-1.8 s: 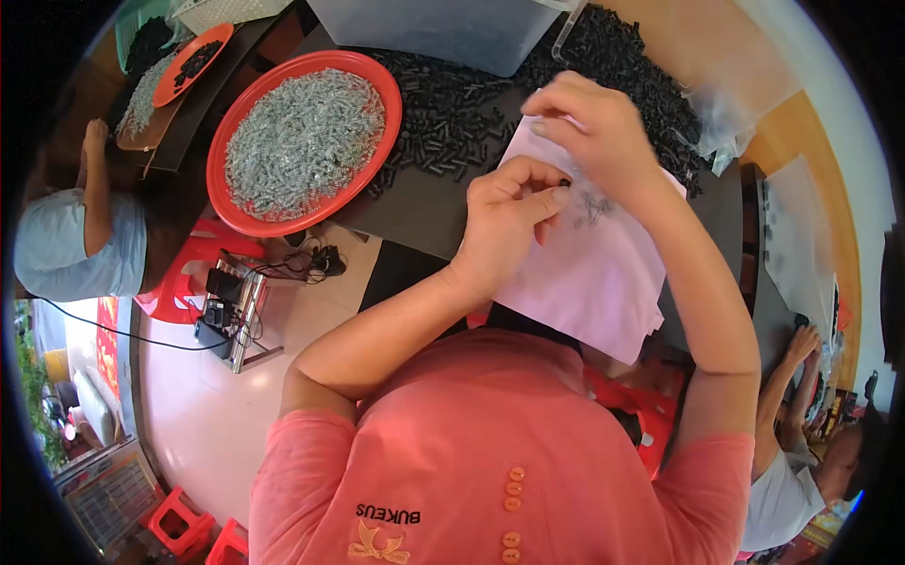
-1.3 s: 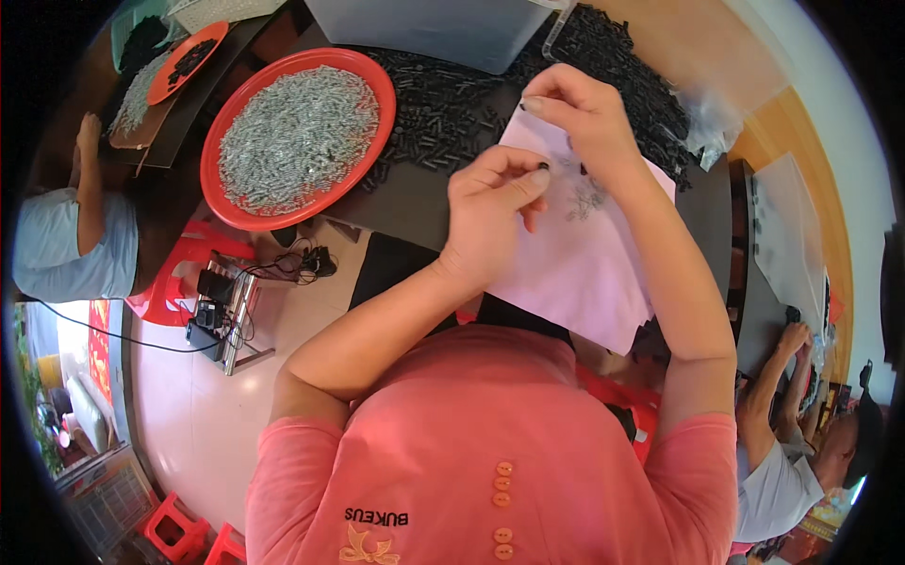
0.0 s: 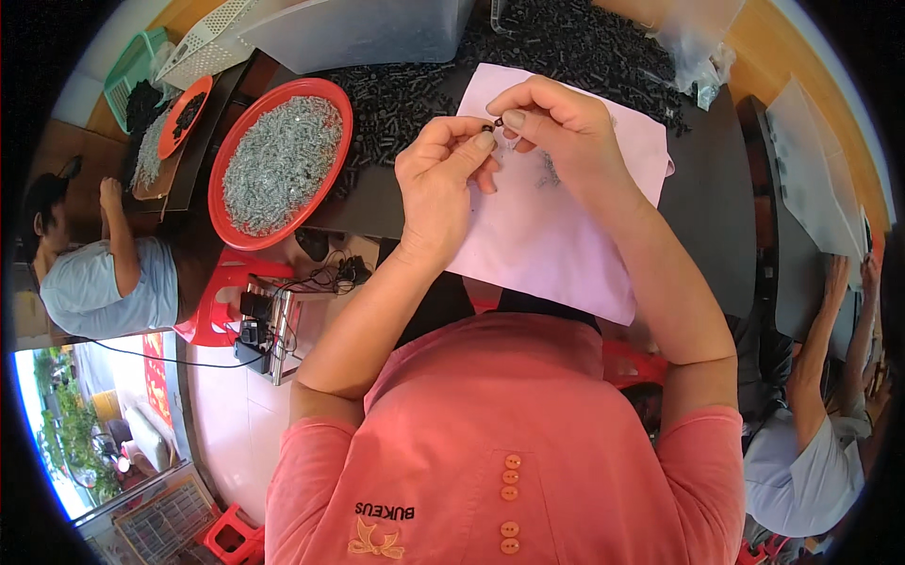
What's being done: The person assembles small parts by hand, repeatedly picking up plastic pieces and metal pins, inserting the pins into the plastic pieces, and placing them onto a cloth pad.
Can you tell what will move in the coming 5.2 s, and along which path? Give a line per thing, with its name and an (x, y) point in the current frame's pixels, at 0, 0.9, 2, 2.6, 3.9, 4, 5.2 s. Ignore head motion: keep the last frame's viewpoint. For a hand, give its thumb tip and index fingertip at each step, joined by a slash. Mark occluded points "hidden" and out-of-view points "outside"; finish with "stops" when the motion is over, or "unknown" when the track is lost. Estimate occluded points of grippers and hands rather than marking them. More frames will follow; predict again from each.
small black plastic piece: (486, 129) (494, 148) (494, 141) hidden hidden hidden hidden
left hand: (484, 136)/(487, 130) (498, 154)/(493, 153) (489, 145)/(498, 149) outside (491, 122)/(500, 128) (492, 122)/(502, 127) (437, 98)/(438, 89)
right hand: (512, 119)/(498, 112) (498, 154)/(484, 138) (492, 158)/(503, 140) (533, 85)/(550, 44) (512, 136)/(510, 122) (513, 135)/(511, 123) (521, 118)/(527, 116)

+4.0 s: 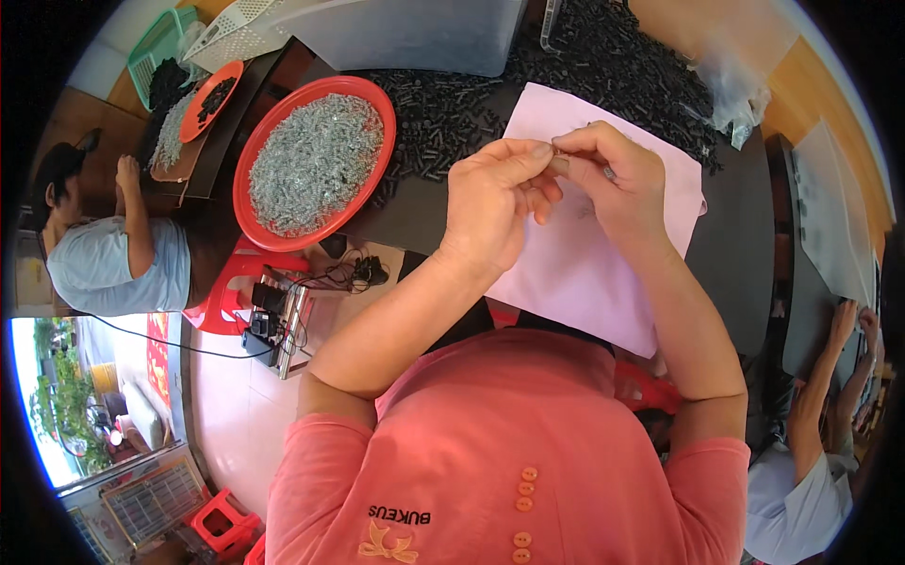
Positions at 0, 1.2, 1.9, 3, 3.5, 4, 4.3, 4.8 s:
small black plastic piece: hidden hidden hidden hidden hidden hidden (530, 157) (529, 186)
left hand: (543, 146)/(550, 152) (480, 110)/(482, 101) (488, 111)/(491, 96) (492, 114)/(492, 102) (497, 113)/(499, 103) (482, 99)/(485, 93) (519, 154)/(523, 145) (463, 116)/(460, 111)
right hand: (561, 162)/(561, 149) (571, 146)/(576, 144) (577, 139)/(583, 136) stops

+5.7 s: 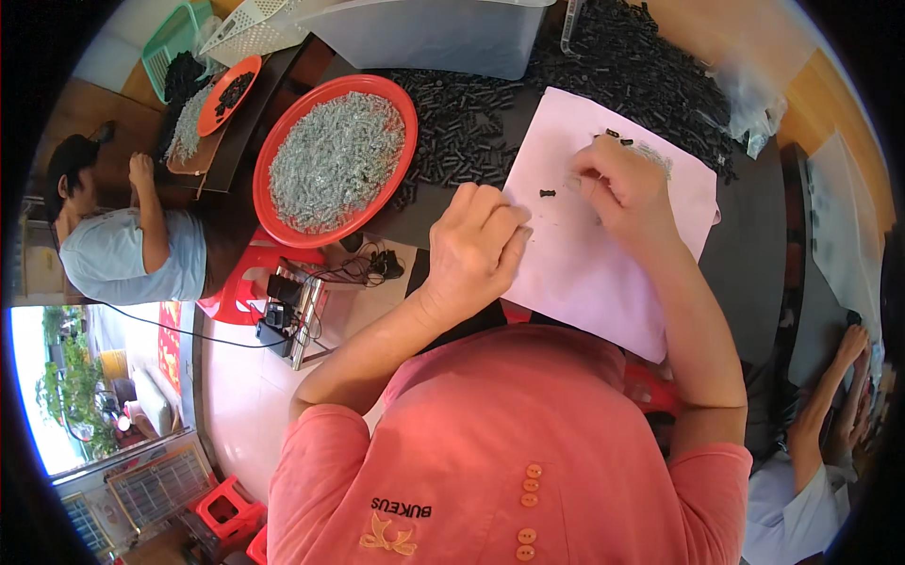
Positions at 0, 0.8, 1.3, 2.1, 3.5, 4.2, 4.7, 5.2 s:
pink cloth pad: (594, 232) (594, 232) (594, 232) (594, 232) (643, 250) (638, 254) (619, 238) (608, 218)
left hand: (519, 232)/(522, 219) (524, 241)/(529, 211) (540, 250)/(545, 216) (584, 187)/(574, 172) (608, 189)/(624, 180) (606, 157)/(617, 132) (554, 123)/(564, 112) (558, 140)/(563, 127)
right hand: (583, 176)/(581, 171) (579, 218)/(573, 210) (619, 241)/(612, 226) (618, 222)/(623, 218) (645, 198)/(652, 190) (633, 196)/(639, 190) (594, 164)/(599, 159) (593, 182)/(596, 172)

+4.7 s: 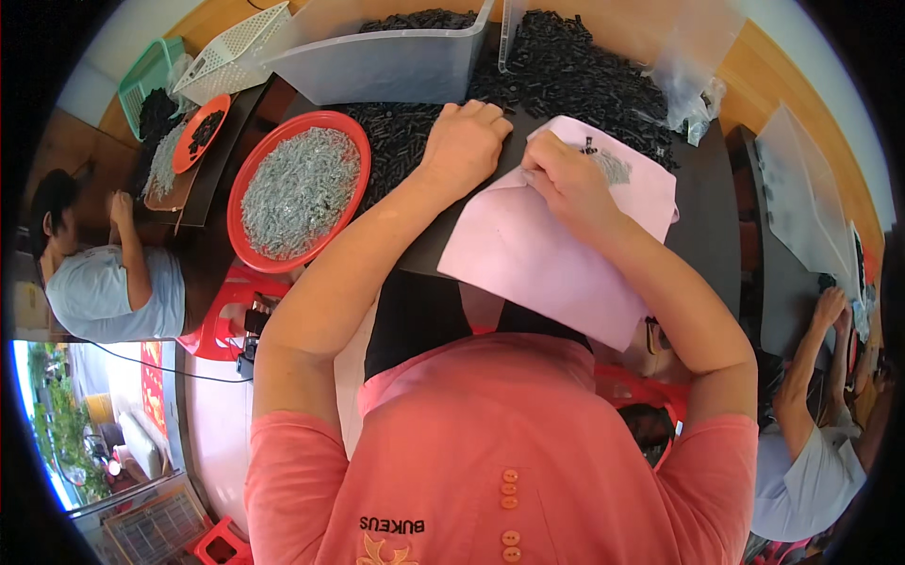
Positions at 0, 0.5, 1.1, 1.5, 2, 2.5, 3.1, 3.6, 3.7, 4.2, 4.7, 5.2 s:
pink cloth pad: (561, 236) (545, 217) stops
small black plastic piece: hidden hidden hidden hidden hidden (503, 153) (510, 162) (512, 167) (513, 170) (518, 178) stops
left hand: (496, 139)/(504, 128) (492, 153)/(495, 141) (499, 196)/(496, 200) (498, 189)/(504, 201) (455, 123)/(451, 117) (500, 162)/(496, 162) (512, 168)/(512, 158) (515, 178)/(515, 163) (516, 181)/(516, 167) (517, 188)/(519, 182) stops
right hand: (532, 172)/(536, 167) (532, 187)/(533, 178) (518, 210)/(519, 199) (522, 200)/(519, 189) (521, 195)/(520, 189) (539, 170)/(537, 165) (528, 168)/(525, 163) (537, 169)/(531, 162) (538, 172)/(532, 162) (536, 177)/(528, 171) (584, 135)/(577, 129) (552, 138)/(545, 136)

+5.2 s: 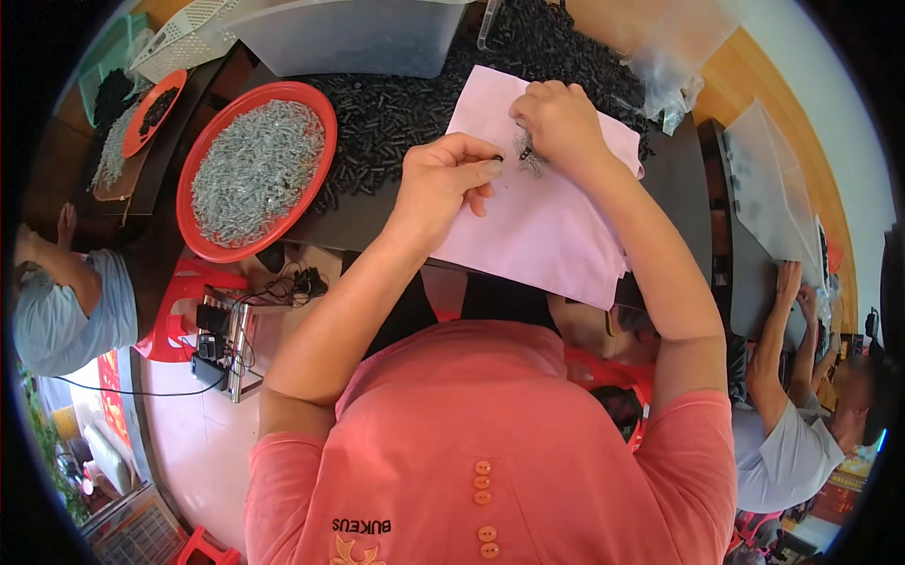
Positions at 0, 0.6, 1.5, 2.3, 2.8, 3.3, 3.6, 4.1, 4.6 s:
small black plastic piece: (496, 158) (497, 152) (490, 159) (486, 152) (476, 151) (483, 144) (484, 147) hidden hidden
left hand: (497, 166)/(501, 159) (496, 158)/(500, 153) (487, 169)/(484, 164) (487, 160)/(486, 156) (474, 156)/(473, 153) (477, 150)/(481, 146) (481, 154)/(489, 158) (488, 169)/(490, 178) outside
right hand: (530, 119)/(521, 116) (523, 119)/(517, 113) (487, 170)/(479, 154) (498, 149)/(493, 141) (486, 164)/(486, 146) (481, 165)/(489, 139) (481, 168)/(493, 146) (484, 179)/(500, 173) (589, 84)/(601, 76)

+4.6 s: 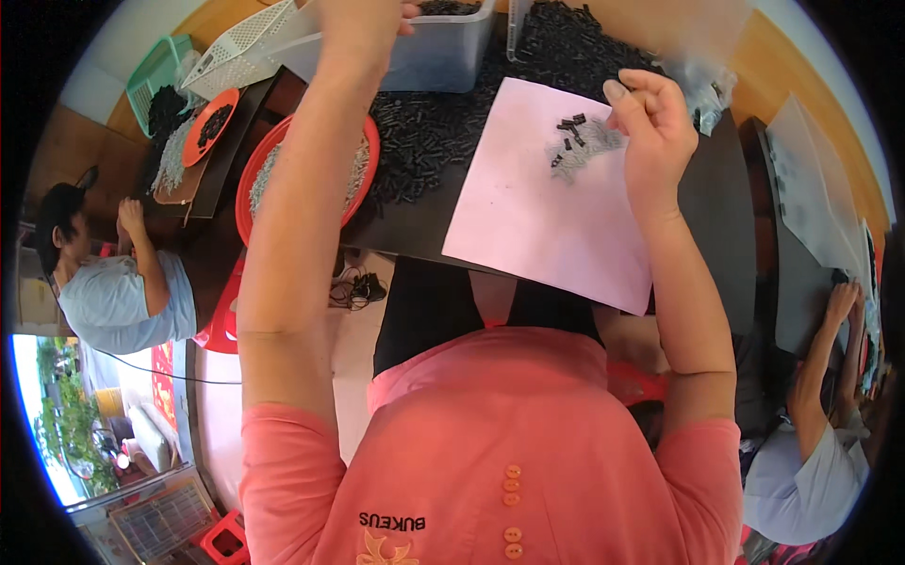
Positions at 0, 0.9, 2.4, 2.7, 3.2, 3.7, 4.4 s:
small black plastic cap: hidden hidden (531, 128) (529, 148) hidden hidden hidden
left hand: outside (521, 212)/(521, 199) (519, 202)/(518, 184) (521, 162)/(514, 151) (531, 192)/(522, 175) (526, 182)/(522, 168) (500, 149)/(506, 149)
right hand: (607, 87)/(620, 79) (582, 127)/(573, 117) (527, 112)/(527, 100) (527, 132)/(527, 119) (509, 97)/(504, 80) (508, 89)/(500, 79) (523, 152)/(500, 131)

